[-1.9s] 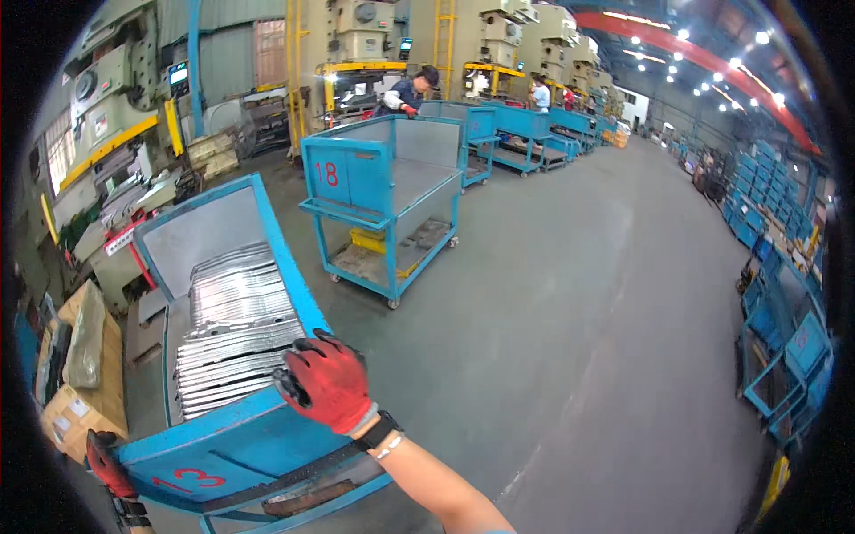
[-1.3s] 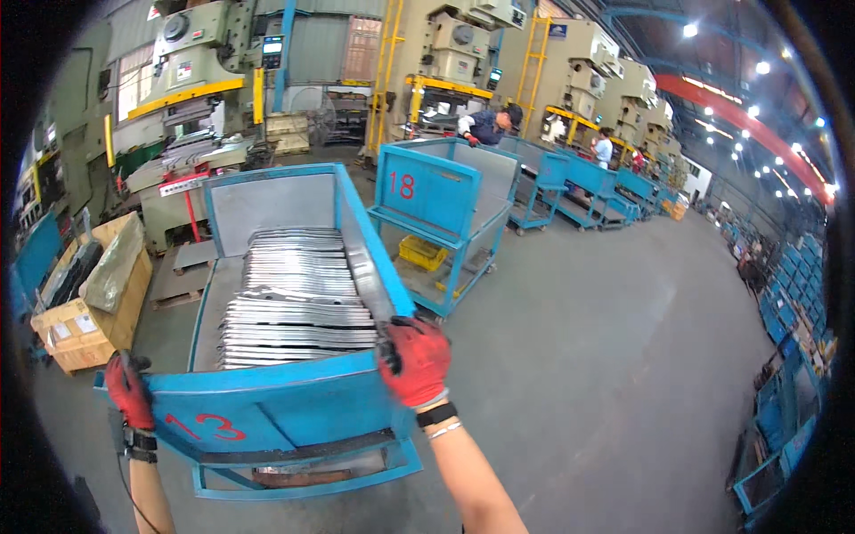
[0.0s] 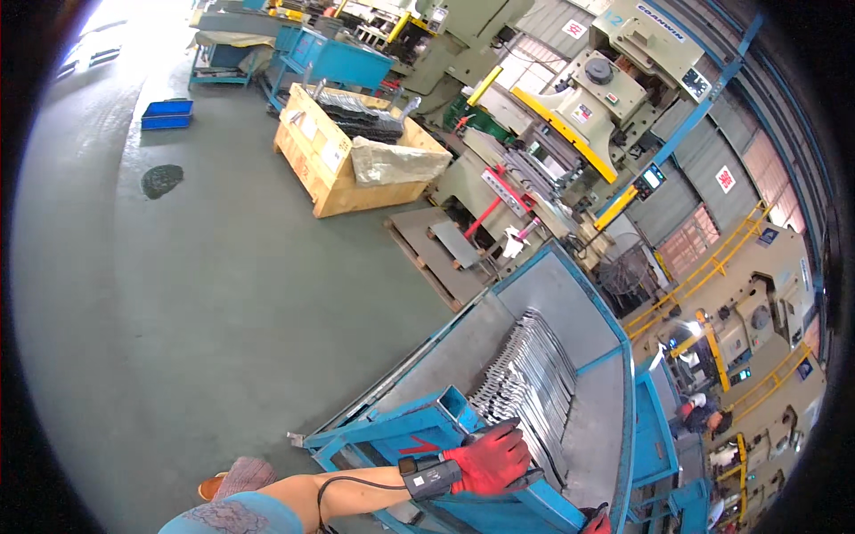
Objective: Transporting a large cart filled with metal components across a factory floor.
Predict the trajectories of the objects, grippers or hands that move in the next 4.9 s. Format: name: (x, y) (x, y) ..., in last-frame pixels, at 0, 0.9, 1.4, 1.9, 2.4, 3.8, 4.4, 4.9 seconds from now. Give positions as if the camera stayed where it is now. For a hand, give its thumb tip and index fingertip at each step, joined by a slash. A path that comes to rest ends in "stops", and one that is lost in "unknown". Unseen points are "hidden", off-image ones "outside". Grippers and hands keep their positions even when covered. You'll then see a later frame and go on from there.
blue metal cart marked 13: (514, 407) (520, 356) (524, 332) (481, 318) (500, 317) (549, 291) (562, 277) (571, 270)
left hand: (516, 476)/(520, 456) (456, 416)/(454, 410) (304, 416)/(304, 412) (529, 322)/(531, 300) (530, 315)/(532, 294) (545, 276)/(548, 260) (545, 268)/(550, 254) (546, 251)/(551, 242)
right hand: (601, 509)/(592, 512) (595, 471)/(591, 477) unknown

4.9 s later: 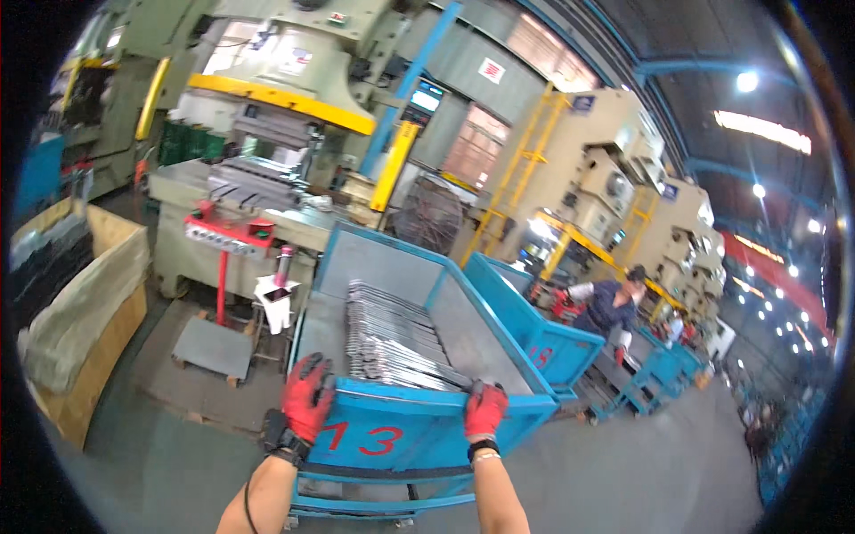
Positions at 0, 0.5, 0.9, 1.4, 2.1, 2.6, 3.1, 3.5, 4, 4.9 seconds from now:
blue metal cart marked 13: (401, 367) (401, 354) (398, 344) (406, 348) (417, 362) (420, 358) (417, 367) (409, 363) (413, 358) (418, 366)
left hand: (332, 390)/(329, 363) (309, 342)/(310, 324) (307, 321)/(305, 306) (341, 338)/(344, 319) (200, 468)/(198, 466) (177, 494)/(180, 503) (209, 364)/(212, 369) (205, 392)/(203, 394) (255, 353)/(255, 356) (276, 332)/(278, 335)
right hand: (476, 395)/(484, 388) (451, 361)/(456, 357) (440, 346)/(448, 343) (465, 347)/(471, 345) (436, 346)/(451, 361) (461, 358)/(469, 360) (457, 367)/(467, 366) (432, 359)/(445, 352) (409, 378)/(448, 367) (392, 399)/(437, 409)

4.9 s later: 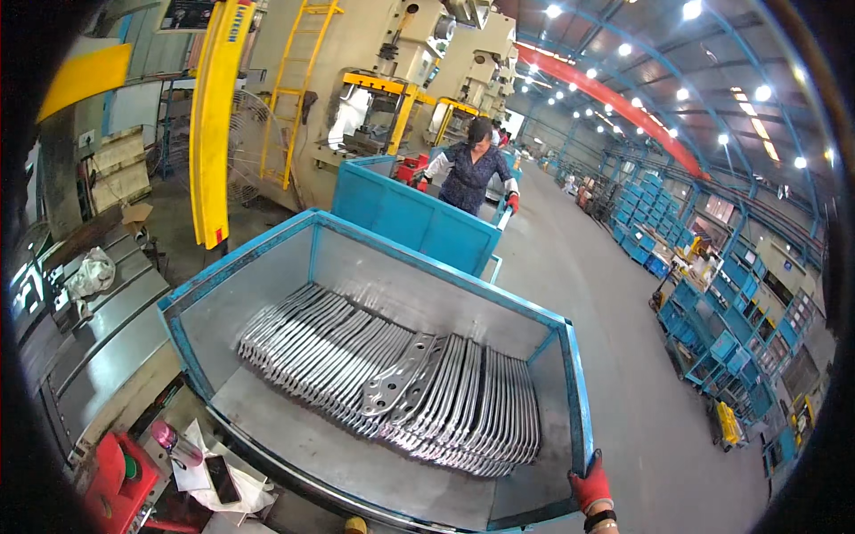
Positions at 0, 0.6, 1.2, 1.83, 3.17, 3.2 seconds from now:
blue metal cart marked 13: (394, 380) (393, 385) (381, 395) stops
left hand: (286, 523)/(280, 516) (363, 450)/(354, 431) (387, 444)/(396, 406) (386, 425)/(393, 400) (398, 384)/(387, 379) (398, 385)/(387, 380)
right hand: (570, 477)/(602, 450) (573, 479)/(600, 459) (446, 474)/(448, 468) (408, 439)/(406, 437) (407, 454)/(409, 445) (409, 451)/(418, 442)

